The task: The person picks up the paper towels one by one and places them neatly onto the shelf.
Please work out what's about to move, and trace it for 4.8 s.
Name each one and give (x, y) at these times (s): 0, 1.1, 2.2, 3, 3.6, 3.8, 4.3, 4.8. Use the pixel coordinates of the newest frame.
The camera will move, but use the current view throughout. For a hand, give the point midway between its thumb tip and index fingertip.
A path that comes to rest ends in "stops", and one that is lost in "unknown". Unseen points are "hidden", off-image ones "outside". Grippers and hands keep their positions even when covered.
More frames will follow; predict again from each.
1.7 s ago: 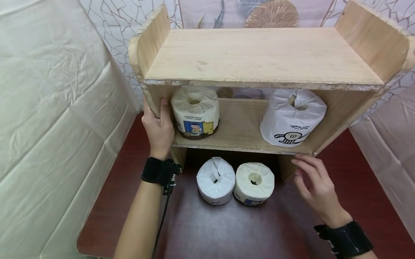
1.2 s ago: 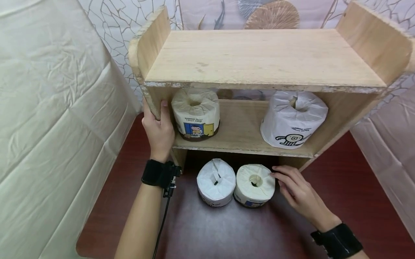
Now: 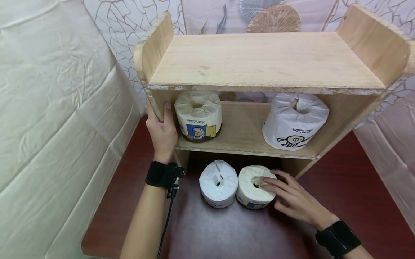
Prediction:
cream wrapped toilet paper roll with cartoon and brown base: (255, 187) (257, 187) (267, 187) (270, 188) (271, 185) (271, 184) (275, 180) (282, 179)
right hand: (270, 192) (271, 191) (284, 194) (287, 194) (289, 193) (290, 192) (297, 188) (303, 186)

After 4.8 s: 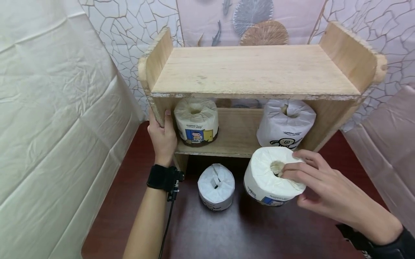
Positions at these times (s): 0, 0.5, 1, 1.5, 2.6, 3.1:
cream wrapped toilet paper roll with cartoon and brown base: (274, 176) (276, 173) (278, 167) (282, 157) (292, 143) (294, 135)
right hand: (294, 183) (297, 180) (300, 173) (306, 164) (320, 150) (325, 139)

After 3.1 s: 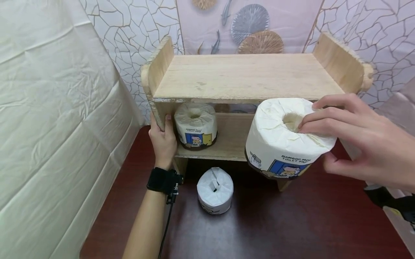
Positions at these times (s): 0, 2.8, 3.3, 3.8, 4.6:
cream wrapped toilet paper roll with cartoon and brown base: (289, 138) hidden hidden (319, 44) (304, 51)

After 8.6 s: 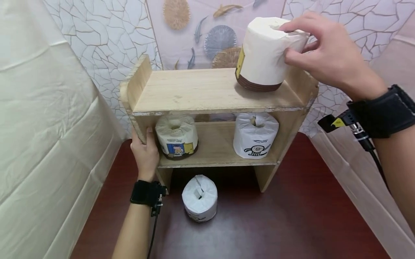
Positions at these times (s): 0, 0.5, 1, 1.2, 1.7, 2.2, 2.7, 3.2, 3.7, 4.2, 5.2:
cream wrapped toilet paper roll with cartoon and brown base: (268, 55) (266, 56) (268, 60) (269, 61) (271, 64) (270, 64) (264, 67) (265, 68) (264, 69) (266, 69) (270, 68)
right hand: (284, 45) (280, 47) (276, 49) (276, 50) (277, 48) (272, 46) (261, 48) (262, 50) (261, 53) (271, 47) (286, 54)

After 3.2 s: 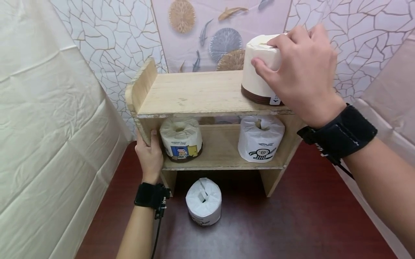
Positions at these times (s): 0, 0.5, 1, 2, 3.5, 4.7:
cream wrapped toilet paper roll with cartoon and brown base: (270, 70) (269, 70) (271, 70) (275, 70) (278, 67) (279, 64)
right hand: (267, 52) (267, 54) (276, 48) (292, 56) (286, 54) (282, 46)

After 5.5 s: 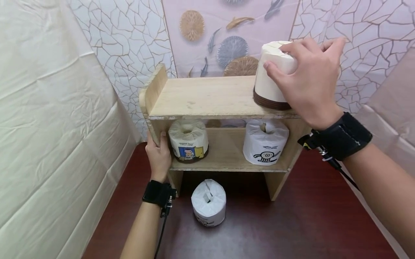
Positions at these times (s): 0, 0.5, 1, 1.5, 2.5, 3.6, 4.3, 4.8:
right hand: (277, 54) (288, 56) (306, 50) (310, 59) (304, 63) (292, 59) (281, 60) (277, 61)

